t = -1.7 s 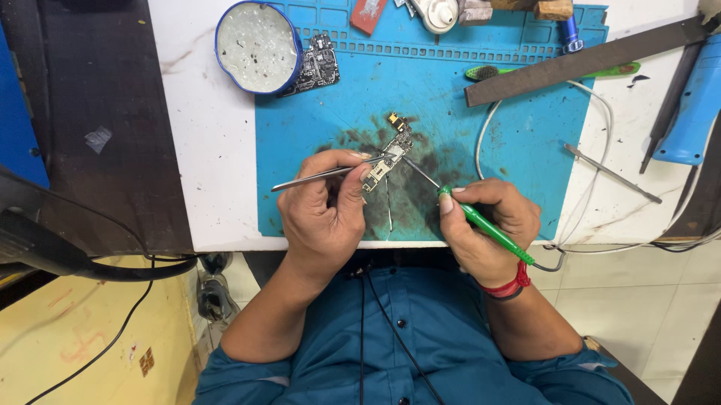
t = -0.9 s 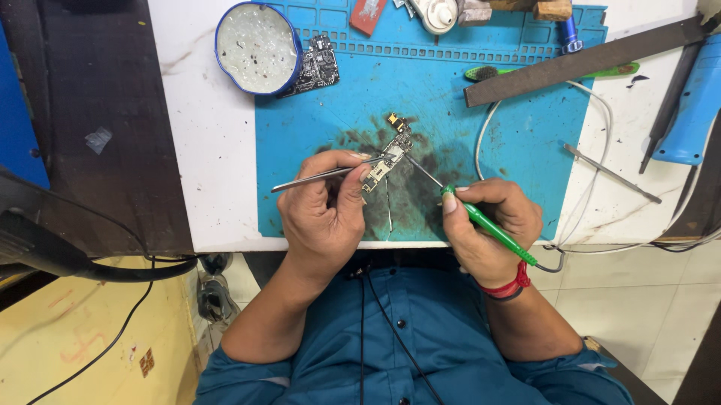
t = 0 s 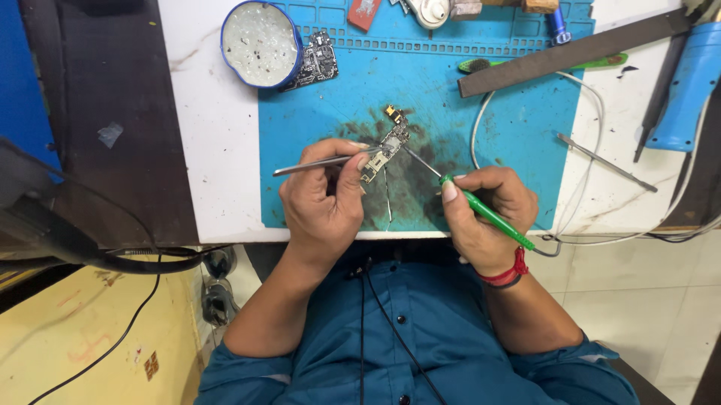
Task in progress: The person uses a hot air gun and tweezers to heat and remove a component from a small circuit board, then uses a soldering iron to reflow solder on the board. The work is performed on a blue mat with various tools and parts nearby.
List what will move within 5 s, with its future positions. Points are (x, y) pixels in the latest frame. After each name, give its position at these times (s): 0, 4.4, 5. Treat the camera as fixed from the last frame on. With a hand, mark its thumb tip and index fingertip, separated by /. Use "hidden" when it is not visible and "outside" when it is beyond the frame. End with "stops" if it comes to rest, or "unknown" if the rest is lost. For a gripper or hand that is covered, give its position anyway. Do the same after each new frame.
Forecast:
metal tweezers: (329, 162) (333, 171) (419, 276)
left hand: (361, 155)/(354, 147) (368, 163)/(358, 152) (422, 309)/(401, 269)

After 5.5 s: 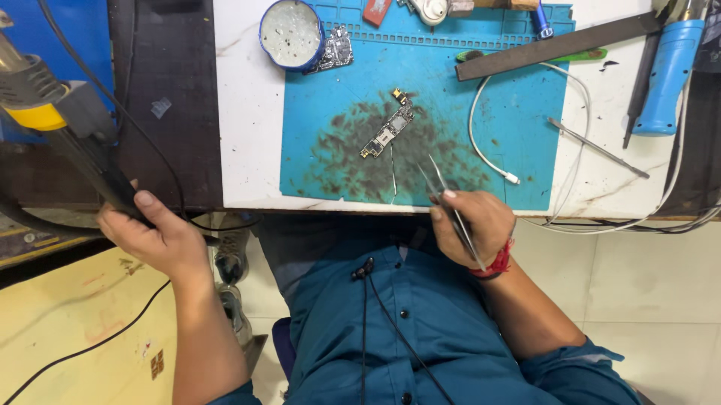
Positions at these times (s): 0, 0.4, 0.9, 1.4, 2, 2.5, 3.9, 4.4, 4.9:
metal tweezers: (455, 216) (455, 225) (368, 200) (329, 205) (466, 158) (416, 120) (490, 112) stops
black and yellow hot air gun: (73, 152) (58, 126) (397, 179) (373, 176) (282, 75) (325, 10) (302, 14) stops
narrow phone circuit board: (389, 129) (389, 129) (389, 129) (389, 129) (389, 129) (394, 109) (384, 69) stops
left hand: (138, 193)/(120, 193) (133, 206)/(116, 196) (365, 268)/(345, 250) (330, 265)/(288, 192) (188, 119)/(202, 85) outside outside outside outside
right hand: (437, 205)/(448, 192) (426, 223)/(432, 218) (370, 219)/(354, 209) (344, 250)/(330, 228) (432, 162)/(447, 137) (372, 141)/(399, 103) (458, 117)/(464, 97) stops

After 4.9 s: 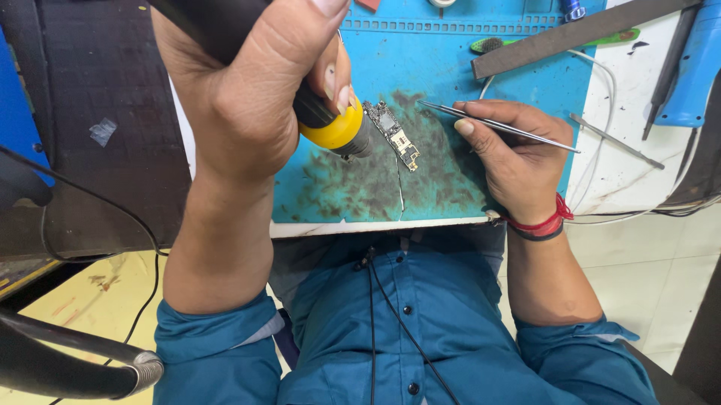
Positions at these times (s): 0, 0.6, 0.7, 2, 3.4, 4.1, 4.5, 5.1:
metal tweezers: (500, 127) (501, 127) (503, 128) (464, 180) (464, 193) stops
black and yellow hot air gun: (284, 79) (280, 79) (280, 78) (246, 79) hidden (256, 79) stops
left hand: (317, 5)/(336, 38) outside/(328, 39) outside/(326, 34) outside/(281, 11) unknown
right hand: (460, 125)/(469, 107) (462, 125)/(471, 107) (464, 125)/(474, 107) (431, 172)/(436, 160) (431, 180)/(440, 169) stops

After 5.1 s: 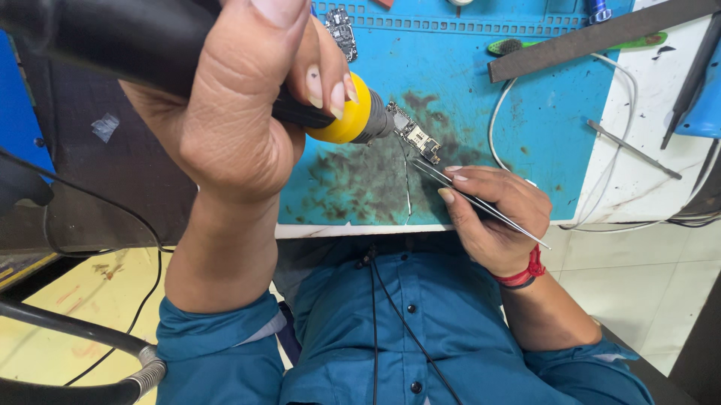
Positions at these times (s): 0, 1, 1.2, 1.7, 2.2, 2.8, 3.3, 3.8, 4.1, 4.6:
metal tweezers: (481, 204) (480, 203) (481, 203) (483, 204) (486, 173) (478, 166) (470, 164) stops
black and yellow hot air gun: (268, 93) (268, 94) (267, 94) (269, 92) (267, 91) (283, 65) (293, 54) stops
left hand: outside/(301, 51) (268, 2)/(301, 44) outside/(300, 48) outside/(301, 62) outside/(277, 34) outside/(307, 32) outside/(312, 27) stops
right hand: (446, 188)/(457, 180) (448, 187)/(457, 179) (447, 187)/(456, 179) (449, 188)/(461, 179) (449, 152)/(462, 143) (442, 145)/(454, 138) (436, 147)/(449, 138) stops

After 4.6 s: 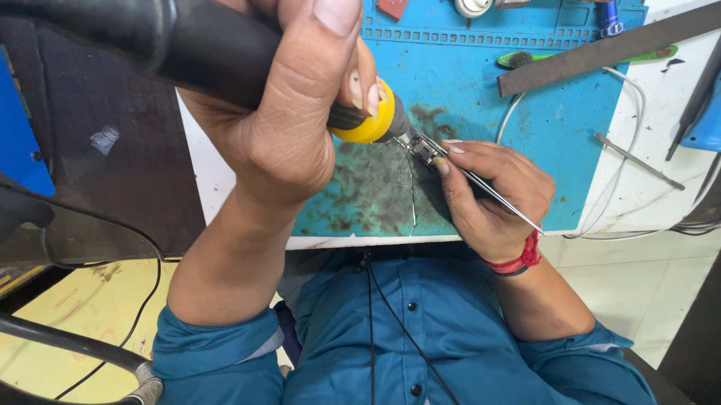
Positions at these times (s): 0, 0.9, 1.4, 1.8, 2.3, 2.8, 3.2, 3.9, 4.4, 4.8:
left hand: (334, 8)/(329, 64) (331, 7)/(330, 60) (337, 11)/(351, 48) (338, 10)/(350, 57) (331, 9)/(329, 58) (332, 8)/(331, 65) (333, 13)/(328, 69) (339, 11)/(346, 60) (337, 8)/(341, 58) (332, 11)/(335, 59)

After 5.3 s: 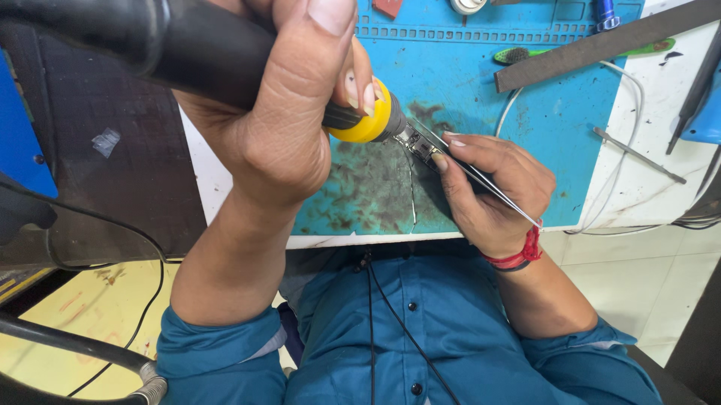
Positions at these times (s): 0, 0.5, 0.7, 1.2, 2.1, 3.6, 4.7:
metal tweezers: (477, 173) (477, 173) (478, 173) (481, 171) (485, 169) (489, 171) (492, 171)
black and yellow hot air gun: (302, 89) (303, 89) (303, 87) (311, 88) (337, 94) (323, 88) (335, 94)
left hand: (331, 9)/(339, 54) (333, 4)/(337, 57) (327, 11)/(325, 56) (346, 3)/(346, 62) (380, 26)/(357, 72) (348, 7)/(339, 70) (369, 26)/(352, 76)
right hand: (440, 155)/(456, 147) (440, 155)/(456, 147) (442, 156)/(457, 145) (444, 152)/(460, 142) (451, 150)/(464, 139) (452, 151)/(467, 141) (454, 151)/(470, 141)

